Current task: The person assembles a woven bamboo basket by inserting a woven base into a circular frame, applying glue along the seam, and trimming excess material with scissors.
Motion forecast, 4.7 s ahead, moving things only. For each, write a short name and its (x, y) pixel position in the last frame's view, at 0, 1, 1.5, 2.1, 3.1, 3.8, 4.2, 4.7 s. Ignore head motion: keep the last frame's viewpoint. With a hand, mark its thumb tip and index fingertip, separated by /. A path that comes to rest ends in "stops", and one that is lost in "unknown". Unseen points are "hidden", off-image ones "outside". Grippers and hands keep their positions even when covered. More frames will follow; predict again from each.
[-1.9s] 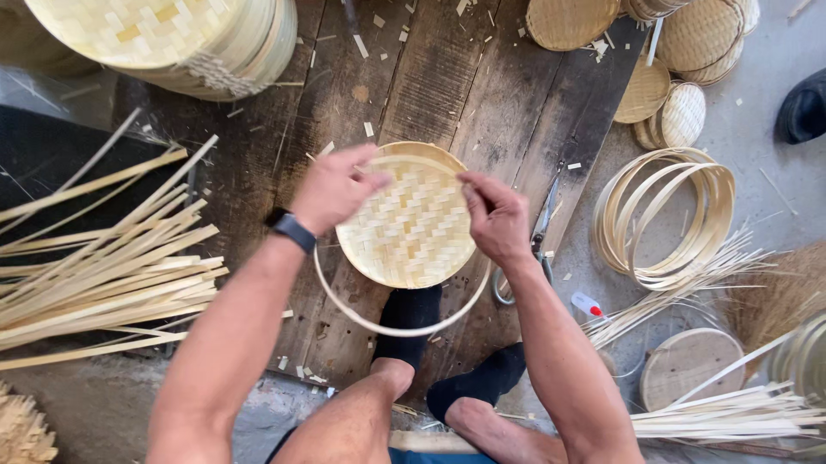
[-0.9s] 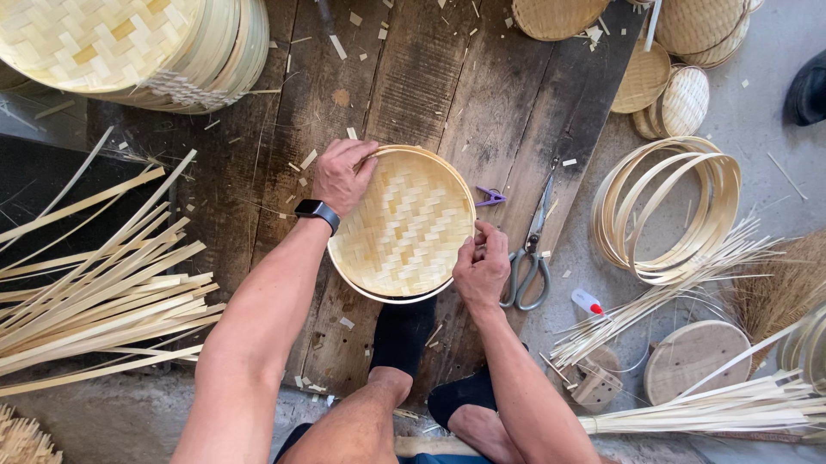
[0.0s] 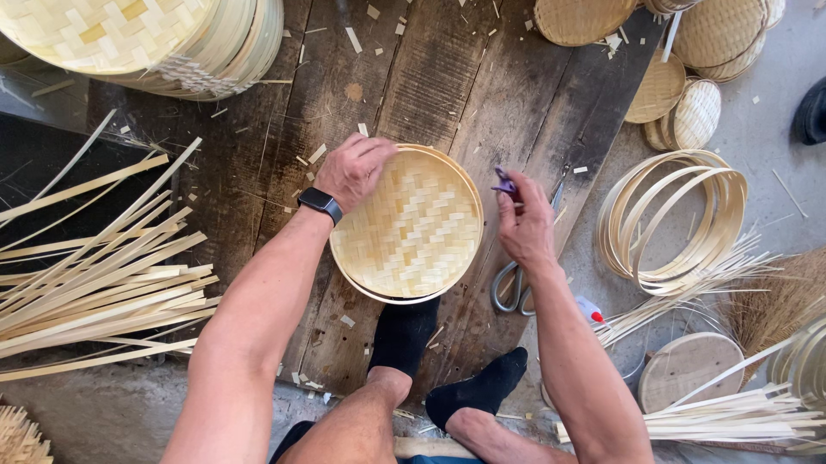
pale woven bamboo tray: (408, 222) (398, 220) (396, 200) (392, 187) (411, 186) (407, 182) (409, 183) (418, 189)
thin bamboo hoop: (407, 226) (397, 223) (395, 204) (393, 189) (410, 188) (407, 184) (410, 186) (417, 187)
purple clip: (505, 183) (399, 142) (395, 120) (395, 120) (357, 132) (356, 131) (353, 138) (339, 139)
left hand: (380, 157)/(390, 146) (376, 146)/(377, 135) (361, 290)/(349, 263) (366, 262)/(349, 258) (380, 265)/(372, 255) (384, 260)/(376, 254) (388, 268)/(379, 252) (405, 268)/(383, 257)
right hand: (499, 197)/(505, 179) (399, 157)/(405, 120) (415, 286)/(416, 272) (419, 267)/(425, 260) (453, 257)/(454, 255) (425, 262)/(436, 250) (444, 262)/(444, 262) (372, 134)/(384, 111)

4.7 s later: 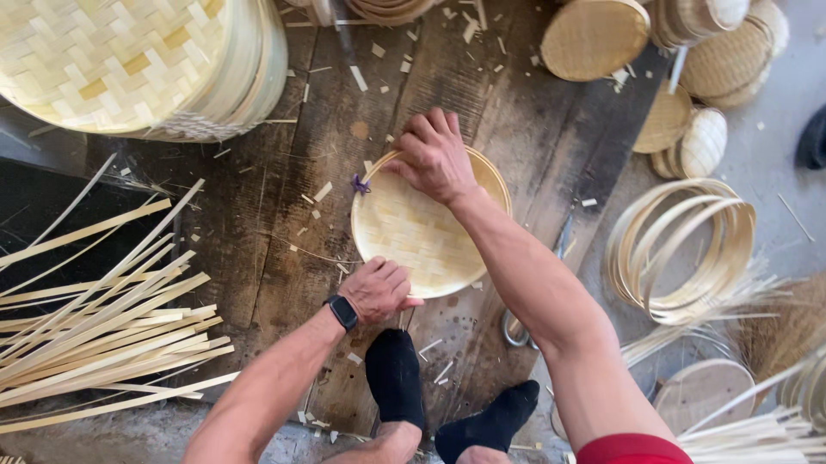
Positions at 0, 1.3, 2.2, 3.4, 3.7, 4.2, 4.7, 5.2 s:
purple clip: (360, 186) (368, 187) (366, 189) (358, 204) (358, 202) (355, 206) (358, 204) (352, 200)
left hand: (420, 302)/(397, 291) (428, 298)/(403, 286) (426, 299)/(407, 291) (421, 297)/(401, 286) (422, 295)/(402, 287) (418, 299)/(403, 288) (421, 295)/(403, 287) (412, 287)/(411, 285)
right hand: (387, 171)/(400, 149) (503, 207)/(511, 215) (450, 293)/(449, 287) (377, 174)/(398, 148) (379, 176)/(400, 160) (398, 162)/(416, 148) (464, 212)/(477, 195) (447, 291)/(445, 286)

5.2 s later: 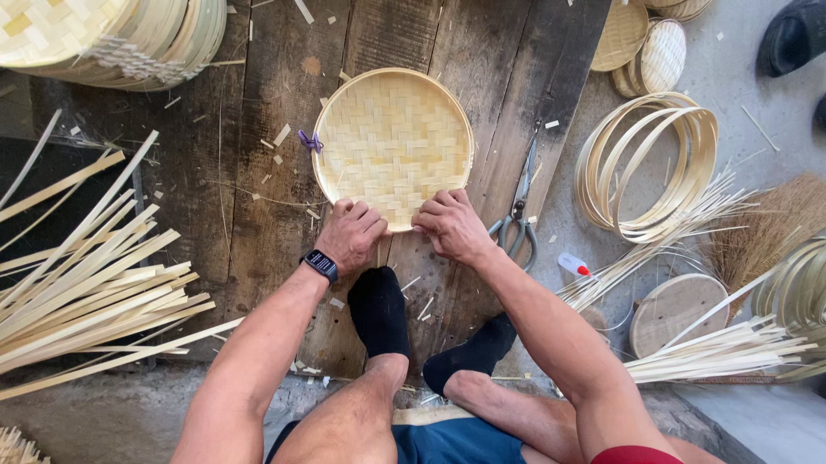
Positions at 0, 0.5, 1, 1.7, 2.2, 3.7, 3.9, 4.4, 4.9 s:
purple clip: (310, 140) (309, 145) (311, 161) (305, 161) (303, 157) (316, 190) stops
right hand: (420, 227)/(417, 223) (414, 231)/(423, 219) (418, 242)/(417, 237) (392, 229)/(399, 225) (412, 225)/(400, 219) (401, 227)/(395, 219) (395, 225)/(398, 218) (397, 223)/(399, 219) (409, 218)/(415, 212)

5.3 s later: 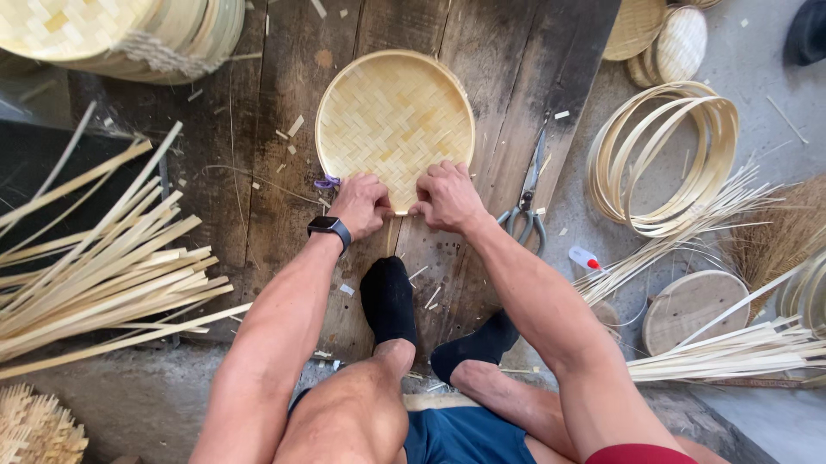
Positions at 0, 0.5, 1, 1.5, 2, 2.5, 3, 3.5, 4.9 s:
pale woven bamboo tray: (395, 133) (399, 134) (396, 141) (408, 209) (387, 156) (389, 155) (388, 167) (376, 170) (374, 164)
thin bamboo hoop: (395, 133) (399, 134) (396, 141) (408, 209) (387, 156) (389, 155) (388, 167) (376, 170) (374, 164)
purple clip: (327, 183) (329, 182) (323, 175) (299, 194) (315, 189) (314, 180) (310, 151) (374, 90) (453, 165)
left hand: (389, 214)/(383, 210) (383, 207)/(369, 225) (397, 236)/(381, 214) (404, 274)/(394, 256) (340, 209)/(323, 216) (348, 201)/(330, 209) (414, 245)/(397, 243) (403, 241)/(407, 236) (415, 236)/(401, 235)
right hand: (413, 211)/(426, 202) (400, 219)/(426, 204) (416, 220)/(423, 210) (426, 270)/(445, 257) (440, 205)/(451, 211) (431, 210)/(450, 216) (447, 202)/(463, 206) (444, 185)/(456, 193) (442, 172)/(458, 165)

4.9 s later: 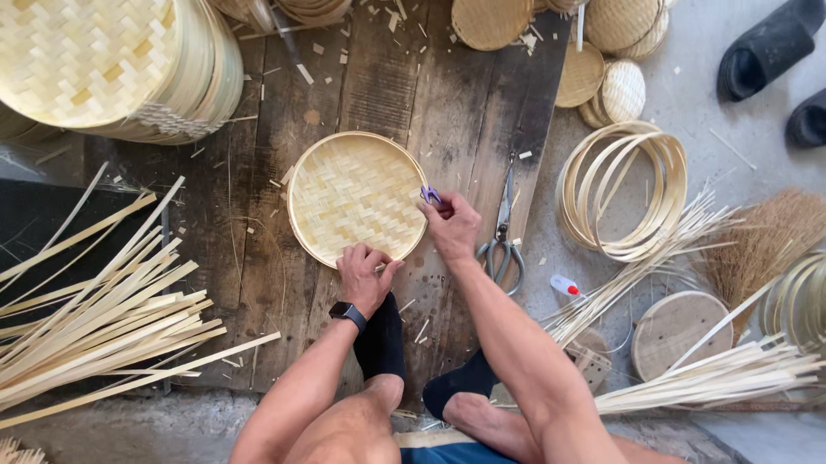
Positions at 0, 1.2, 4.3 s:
purple clip: (431, 197) (463, 192) (463, 192)
yellow woven bamboo tray: (80, 49) (80, 49) (205, 56)
left hand: (400, 265)/(388, 266) (391, 262)/(377, 259) (179, 188)/(152, 159)
right hand: (421, 203)/(436, 196) (414, 219)/(421, 207) (633, 228)/(634, 222)

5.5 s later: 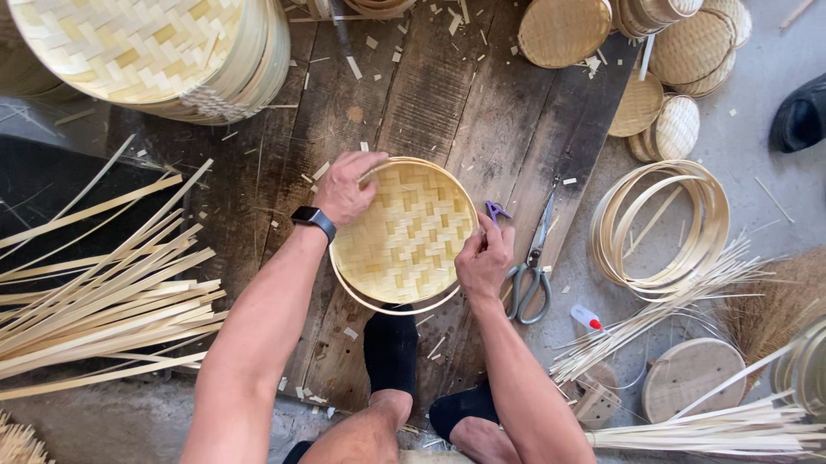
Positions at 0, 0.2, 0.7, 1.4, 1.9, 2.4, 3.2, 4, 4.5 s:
purple clip: (496, 210) (496, 210) (496, 210) (489, 210) (409, 159) (400, 148) (400, 148) (384, 141) (348, 146)
yellow woven bamboo tray: (407, 232) (405, 228) (401, 231) (398, 232) (398, 229) (391, 219) (394, 218) (394, 210) (394, 203)
thin bamboo hoop: (403, 237) (403, 232) (401, 232) (398, 233) (398, 231) (391, 222) (394, 219) (394, 211) (394, 204)
left hand: (374, 181)/(384, 152) (371, 173)/(378, 156) (376, 173)/(375, 163) (371, 167)/(380, 162) (371, 169)/(380, 162) (372, 181)/(363, 152) (372, 287)/(352, 280) (381, 289)/(364, 276) (379, 276)/(372, 273)
right hand: (479, 233)/(481, 216) (478, 239)/(481, 215) (470, 237)/(473, 216) (489, 223)/(504, 199) (425, 166)/(421, 156) (408, 268)/(406, 241) (424, 291)/(421, 284) (414, 290)/(405, 279) (429, 279)/(426, 270)

